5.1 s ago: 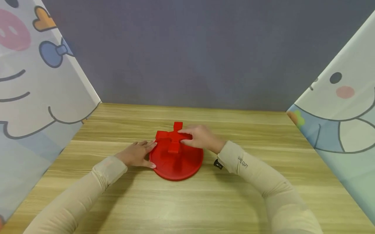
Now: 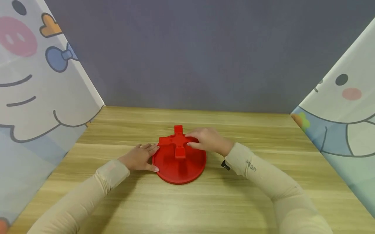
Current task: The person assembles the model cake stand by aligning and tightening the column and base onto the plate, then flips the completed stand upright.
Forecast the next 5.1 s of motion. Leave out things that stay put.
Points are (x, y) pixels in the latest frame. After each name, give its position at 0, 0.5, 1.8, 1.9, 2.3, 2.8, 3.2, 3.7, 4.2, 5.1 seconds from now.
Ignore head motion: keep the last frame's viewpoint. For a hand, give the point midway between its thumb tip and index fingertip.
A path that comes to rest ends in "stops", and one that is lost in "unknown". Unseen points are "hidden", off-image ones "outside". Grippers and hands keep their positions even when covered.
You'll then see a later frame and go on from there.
right hand: (186, 143) (185, 145) (185, 140) (185, 140) (183, 140) (184, 140) (200, 134) (199, 139) (200, 146) (199, 151)

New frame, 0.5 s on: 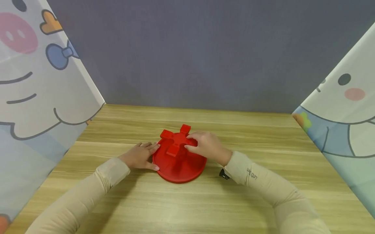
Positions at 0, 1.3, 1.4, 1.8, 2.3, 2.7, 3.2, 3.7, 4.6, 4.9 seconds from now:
left hand: (156, 160) (156, 160) (156, 160) (156, 159) (156, 160) (155, 140) (155, 139) (158, 146) (156, 151) (157, 150)
right hand: (185, 144) (186, 139) (185, 139) (184, 139) (185, 139) (200, 133) (200, 139) (200, 145) (199, 150) (199, 149)

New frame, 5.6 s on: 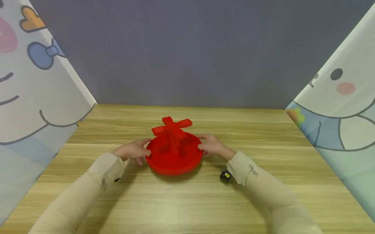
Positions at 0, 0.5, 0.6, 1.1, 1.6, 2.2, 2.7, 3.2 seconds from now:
red cross-shaped base with column: (172, 127) (175, 123) (175, 119) (176, 105) (180, 107) (183, 106) (183, 103) hidden
round red plate: (175, 153) (176, 149) (176, 145) (177, 138) (181, 139) (183, 137) (184, 129) (183, 129)
left hand: (148, 148) (148, 143) (147, 139) (145, 131) (149, 133) (154, 131) (149, 128) (151, 130)
right hand: (198, 145) (202, 137) (204, 133) (210, 134) (210, 134) (211, 138) (212, 134) (211, 132)

